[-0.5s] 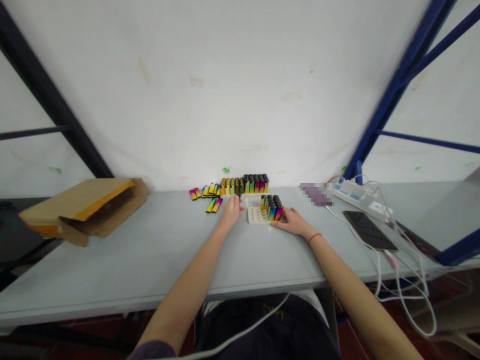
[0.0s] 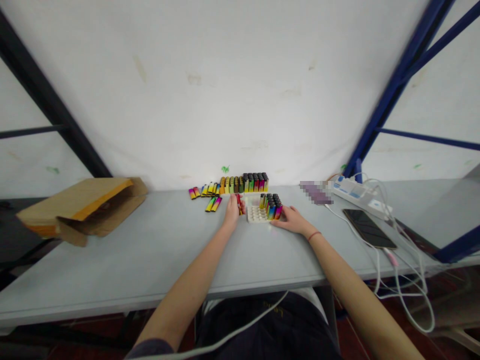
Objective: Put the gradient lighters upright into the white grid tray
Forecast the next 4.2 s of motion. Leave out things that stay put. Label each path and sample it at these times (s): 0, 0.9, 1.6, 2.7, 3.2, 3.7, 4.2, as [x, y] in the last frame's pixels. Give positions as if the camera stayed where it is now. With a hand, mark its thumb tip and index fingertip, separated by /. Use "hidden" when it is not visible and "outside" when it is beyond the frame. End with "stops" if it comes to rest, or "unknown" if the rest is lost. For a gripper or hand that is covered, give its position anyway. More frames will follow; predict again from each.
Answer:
red-yellow gradient lighter: [240, 204] [232, 204] [246, 200] [263, 205] stops
magenta-yellow gradient lighter: [216, 204] [216, 204] [216, 204] [216, 204] [222, 201] [236, 203] [237, 204]
left hand: [234, 189]/[241, 197] [228, 195]/[233, 203] [249, 195]/[250, 197] [261, 204]/[267, 197] [226, 204]/[222, 201] [231, 191]/[239, 198] [234, 193]/[236, 205]

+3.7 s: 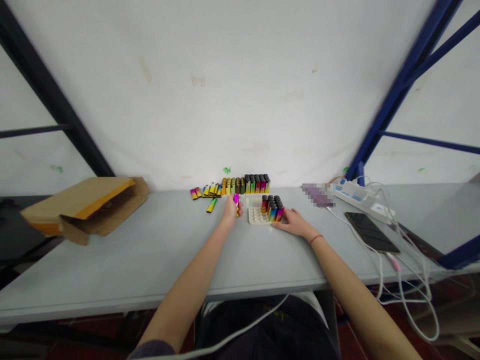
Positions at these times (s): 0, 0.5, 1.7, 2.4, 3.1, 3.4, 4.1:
magenta-yellow gradient lighter: [237, 204] [238, 205] [248, 202] [264, 208] stops
green-yellow gradient lighter: [211, 205] [211, 205] [211, 205] [211, 205] [211, 205] [214, 202] [229, 202]
left hand: [233, 192]/[240, 199] [236, 194]/[238, 207] [253, 198]/[253, 200] [263, 206]/[264, 202] [235, 196]/[237, 189] [216, 202]/[213, 201] [230, 193]/[231, 197]

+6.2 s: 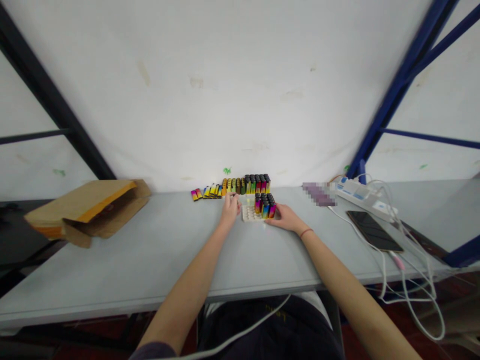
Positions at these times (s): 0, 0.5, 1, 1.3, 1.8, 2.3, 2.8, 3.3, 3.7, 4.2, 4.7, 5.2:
green-yellow gradient lighter: [235, 199] [256, 204] [258, 210] stops
silver-yellow gradient lighter: [212, 191] [212, 191] [212, 191] hidden hidden hidden [220, 202] [229, 206] [234, 196] [231, 198] [229, 199] [226, 201]
blue-yellow gradient lighter: [206, 192] [206, 192] [206, 192] [206, 192] [209, 195] [211, 198] [214, 201] [214, 207] stops
red-yellow gradient lighter: [199, 194] [199, 194] [199, 194] [199, 194] [194, 197] [189, 199] [210, 202] [208, 205] stops
magenta-yellow gradient lighter: [194, 195] [194, 195] [194, 195] [194, 195] [188, 198] [184, 201] [205, 204] stops
left hand: [236, 193]/[239, 196] [259, 206]/[260, 202] [259, 208]/[259, 201] [225, 188]/[229, 185] unknown

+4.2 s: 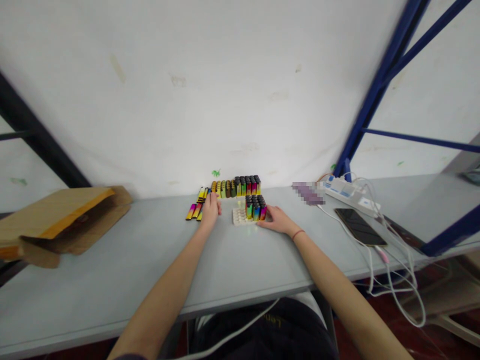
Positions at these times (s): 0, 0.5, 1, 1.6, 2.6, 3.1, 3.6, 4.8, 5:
silver-yellow gradient lighter: [221, 202] [218, 204] [216, 206] [217, 206] [218, 206] [219, 206] [225, 205] [249, 213] [251, 213]

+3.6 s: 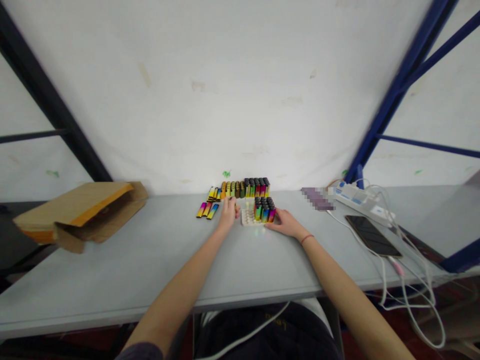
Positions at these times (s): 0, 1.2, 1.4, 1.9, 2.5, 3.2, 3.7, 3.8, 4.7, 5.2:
silver-yellow gradient lighter: [234, 205] [258, 213] stops
blue-yellow gradient lighter: [212, 211] [212, 211] [212, 211] [212, 211] [212, 211] [231, 209] [232, 205] [231, 206] [227, 206] [235, 205]
left hand: [232, 194]/[235, 202] [259, 213]/[257, 208] [260, 213]/[258, 210] [260, 213]/[258, 210] [243, 202]/[241, 197] [232, 198]/[232, 201] [236, 194]/[235, 203] [229, 193]/[234, 206] [224, 198]/[228, 207] [233, 197]/[236, 203]

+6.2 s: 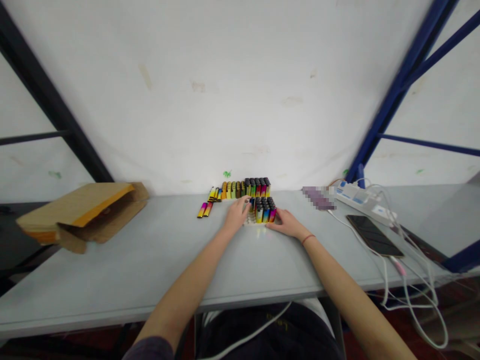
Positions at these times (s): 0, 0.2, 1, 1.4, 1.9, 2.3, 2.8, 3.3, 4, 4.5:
red-yellow gradient lighter: [208, 209] [208, 209] [214, 204] [232, 205] [233, 207] [234, 209] [234, 207] [231, 206] [226, 206] [230, 199]
left hand: [250, 205]/[252, 199] [239, 200]/[238, 196] [218, 207]/[213, 206] [230, 195]/[233, 201] [229, 192]/[235, 208] [231, 196]/[235, 206] [230, 198]/[236, 203] [231, 196]/[232, 202] [226, 196]/[228, 201] [235, 193]/[234, 194]

